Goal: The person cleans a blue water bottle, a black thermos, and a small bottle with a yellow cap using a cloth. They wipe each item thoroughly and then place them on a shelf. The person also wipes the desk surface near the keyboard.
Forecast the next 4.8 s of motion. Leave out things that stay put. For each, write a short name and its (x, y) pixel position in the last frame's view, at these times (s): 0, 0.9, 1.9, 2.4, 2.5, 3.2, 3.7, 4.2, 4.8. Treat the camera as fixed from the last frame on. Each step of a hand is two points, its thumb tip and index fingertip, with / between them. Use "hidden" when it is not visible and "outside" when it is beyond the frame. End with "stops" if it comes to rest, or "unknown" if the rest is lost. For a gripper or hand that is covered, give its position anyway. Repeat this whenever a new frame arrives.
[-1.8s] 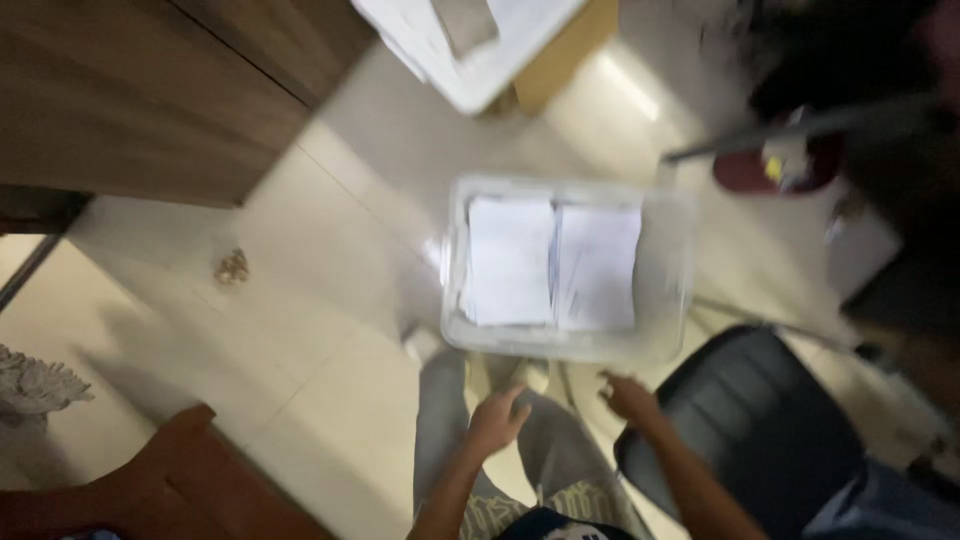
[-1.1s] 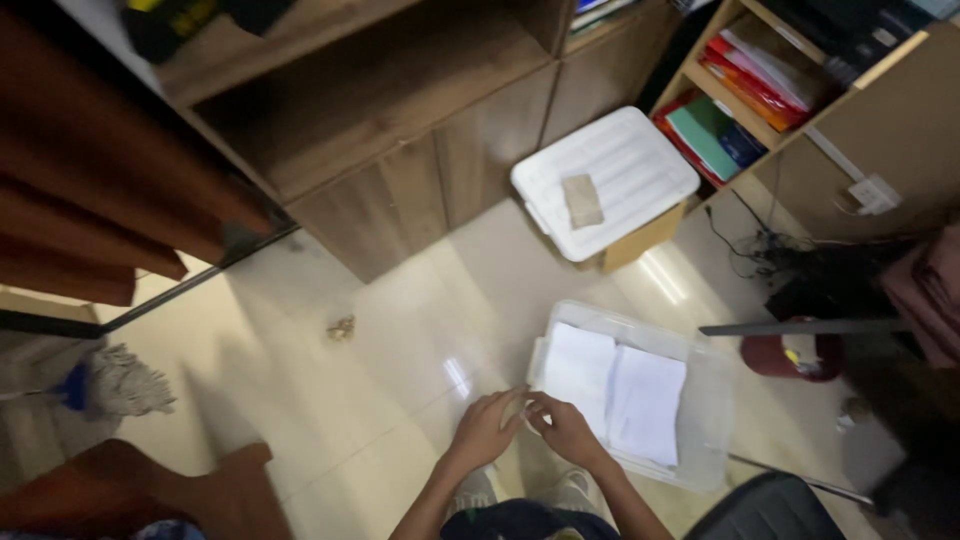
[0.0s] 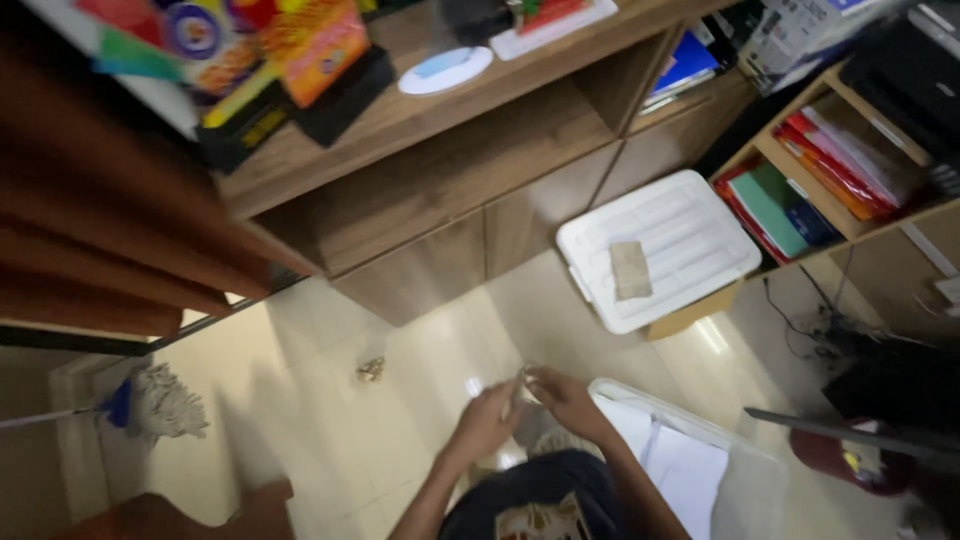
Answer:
beige cloth: (630, 270) (630, 270) (630, 270) (630, 270) (630, 270) (630, 270) (634, 273) (658, 322) outside
left hand: (520, 410)/(522, 381) (606, 279)/(616, 277) outside outside (661, 534)/(675, 521) (615, 320)/(623, 308) (611, 325)/(619, 312) (644, 351)/(650, 321) outside
right hand: (534, 390)/(528, 374) (623, 325)/(621, 320) outside outside (669, 534)/(661, 516) (620, 322)/(625, 319) (624, 309)/(637, 302) (648, 351)/(644, 342) outside

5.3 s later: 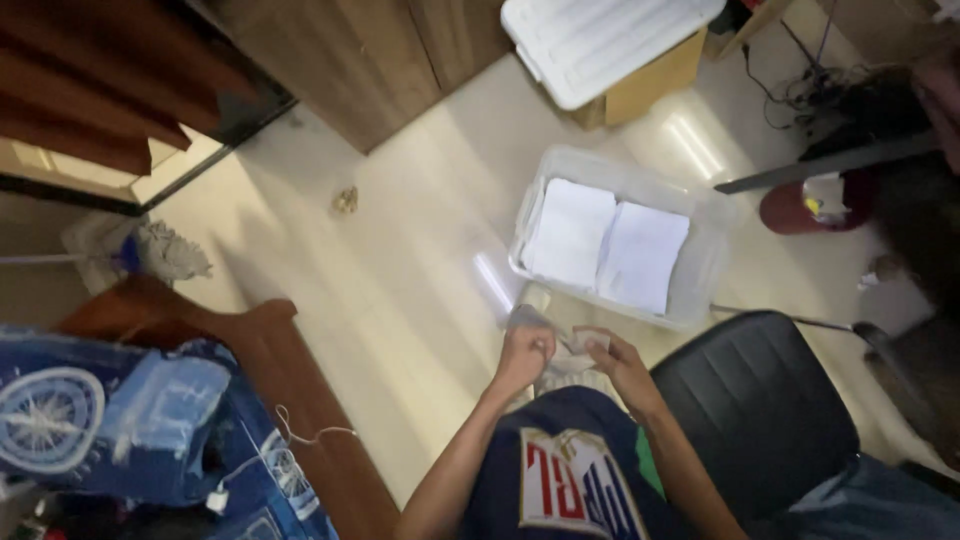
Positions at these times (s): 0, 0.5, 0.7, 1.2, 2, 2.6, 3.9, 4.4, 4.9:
beige cloth: (569, 357) (608, 523) outside outside outside outside outside outside outside
left hand: (538, 359)/(549, 362) (564, 510)/(573, 514) outside outside outside outside outside outside outside
right hand: (589, 342)/(576, 333) (626, 501)/(608, 483) outside/(677, 538) outside outside outside outside outside outside

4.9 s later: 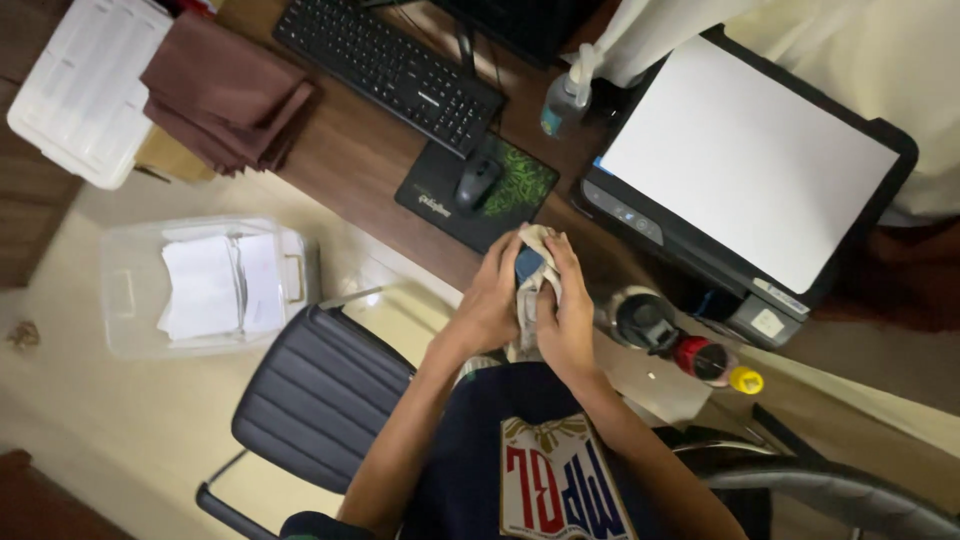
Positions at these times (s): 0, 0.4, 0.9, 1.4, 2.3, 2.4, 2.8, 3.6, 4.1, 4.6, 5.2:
beige cloth: (537, 282) (559, 287) (498, 268) (520, 276) (543, 269) (533, 265) (498, 269) (518, 271) (526, 279) (560, 264) (524, 254)
blue water bottle: (528, 266) (531, 266) (506, 251) (529, 270) (512, 281) (503, 275) (477, 259) (497, 270) (505, 279) (529, 283) (501, 257)
left hand: (532, 312)/(521, 227) (532, 302)/(531, 236) (510, 306)/(519, 257) (518, 300)/(523, 237) (512, 327)/(506, 224) (504, 323)/(494, 217) (470, 295)/(457, 205) (488, 304)/(493, 224) (499, 311)/(499, 237) (516, 319)/(528, 234) (479, 292)/(485, 211)
right hand: (549, 284)/(551, 236) (566, 281)/(579, 252) (489, 261)/(505, 224) (514, 269)/(534, 243) (555, 253)/(540, 248) (542, 254)/(532, 244) (497, 266)/(511, 230) (519, 261)/(528, 227) (523, 282)/(539, 244) (556, 279)/(564, 255) (520, 287)/(555, 241)

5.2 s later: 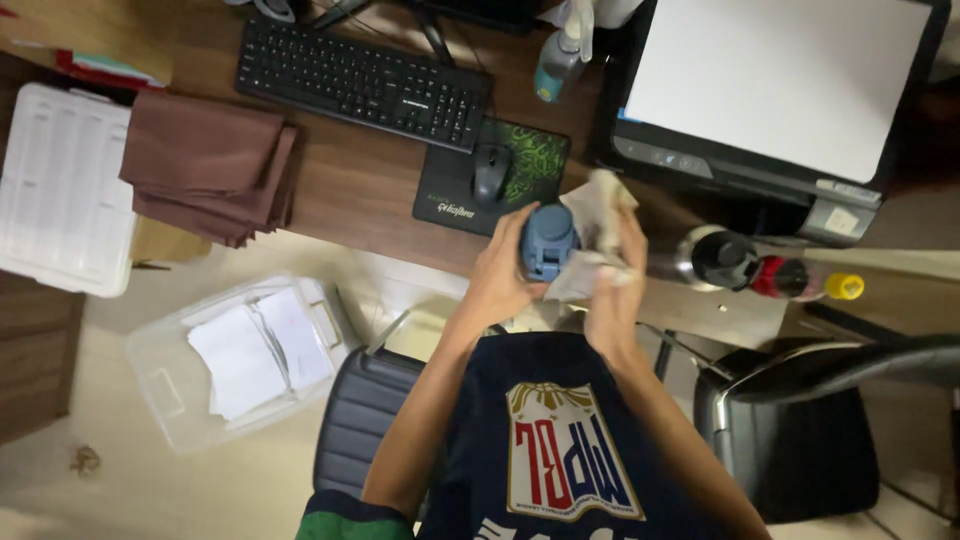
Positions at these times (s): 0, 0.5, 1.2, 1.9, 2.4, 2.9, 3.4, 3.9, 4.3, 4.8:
beige cloth: (595, 233) (582, 240) (616, 224) (602, 233) (602, 215) (611, 207) (612, 249) (590, 256) stops
blue water bottle: (549, 241) (556, 248) (579, 237) (563, 233) (566, 235) (568, 246) (580, 254) (558, 259) (566, 251) (568, 243)
left hand: (549, 284)/(532, 201) (556, 293)/(564, 205) (557, 268)/(565, 217) (554, 228)/(562, 226) (559, 238)/(567, 236) (568, 251)/(573, 247) (584, 265)/(590, 261) (556, 258)/(559, 244) (559, 264)/(549, 239) (590, 290)/(541, 226)
right hand: (609, 268)/(620, 209) (551, 261)/(592, 202) (613, 231)/(617, 203) (625, 253)/(595, 232) (599, 239)/(602, 231) (614, 229)/(623, 214) (608, 251)/(610, 202) (586, 243)/(589, 209) (591, 229)/(595, 213) (621, 223)/(603, 218)

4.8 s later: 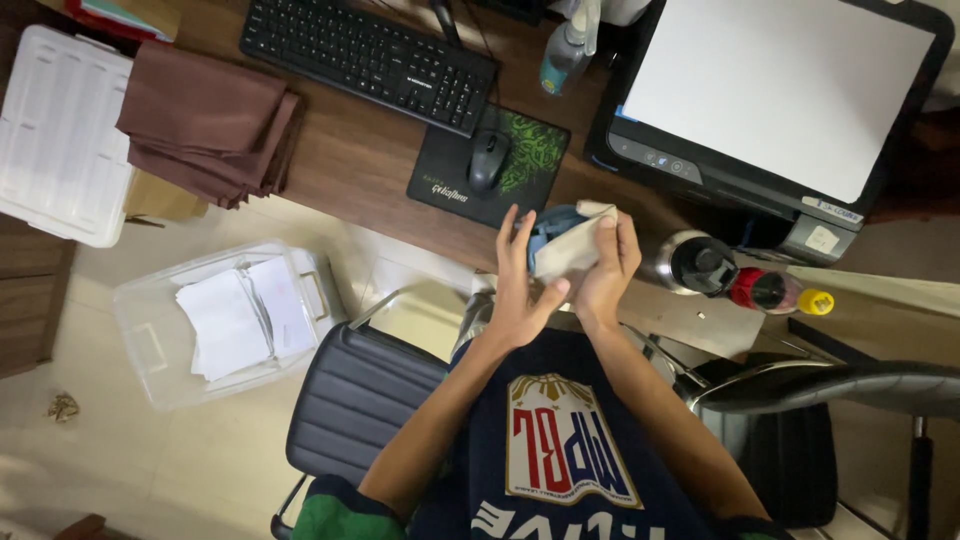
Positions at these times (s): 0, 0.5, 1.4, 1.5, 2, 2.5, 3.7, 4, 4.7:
beige cloth: (571, 246) (546, 246) (534, 239) (546, 229) (527, 242) (511, 244) (559, 267) (563, 282) (564, 236)
blue water bottle: (552, 233) (530, 219) (514, 211) (519, 210) (508, 209) (500, 209) (529, 220) (525, 217) (524, 226)
left hand: (567, 280)/(527, 213) (520, 231)/(507, 203) (518, 243)/(491, 187) (525, 236)/(495, 190) (509, 242)/(495, 183) (509, 240)/(488, 184) (542, 227)/(511, 194) (534, 212)/(500, 189) (531, 234)/(519, 192)
right hand: (606, 218)/(589, 211) (585, 214)/(579, 191) (554, 213)/(557, 178) (562, 213)/(566, 183) (535, 235)/(549, 185) (543, 236)/(536, 196) (600, 256)/(594, 245) (595, 289)/(580, 280) (557, 236)/(566, 228)

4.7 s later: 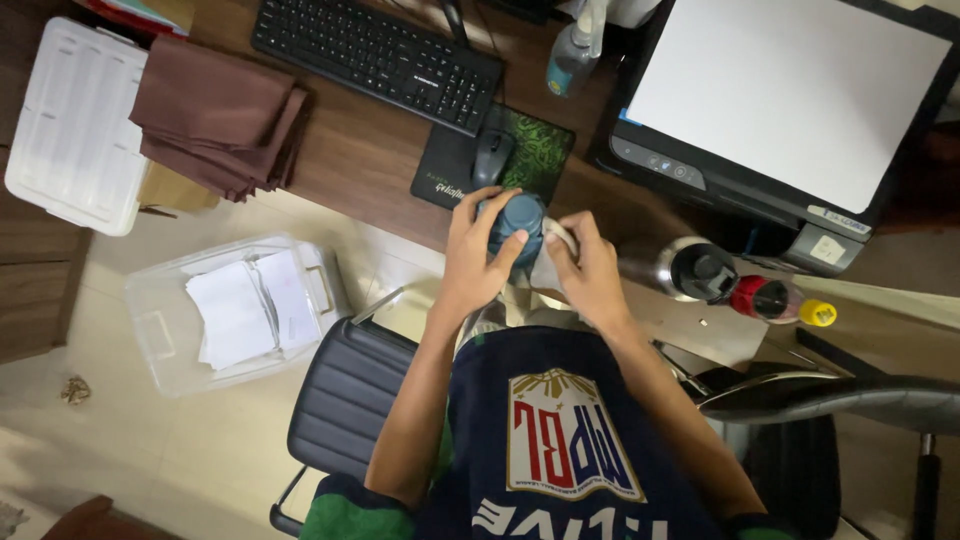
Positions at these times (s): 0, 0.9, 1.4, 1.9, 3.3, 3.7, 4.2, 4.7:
beige cloth: (559, 237) (552, 256) (529, 265) (545, 265) (543, 257) (571, 229) (548, 248) (538, 256)
left hand: (524, 234)/(514, 192) (537, 245)/(525, 203) (515, 234)/(506, 197) (528, 256)/(520, 214) (530, 253)/(505, 213) (544, 265)/(535, 221) (538, 260)/(501, 198) (523, 251)/(499, 190)
right hand: (552, 237)/(562, 229) (556, 218)/(560, 213) (538, 239)/(536, 233) (555, 225)/(553, 221) (554, 228)/(557, 222) (589, 216)/(594, 210) (541, 221)/(546, 212) (517, 206)/(515, 196)

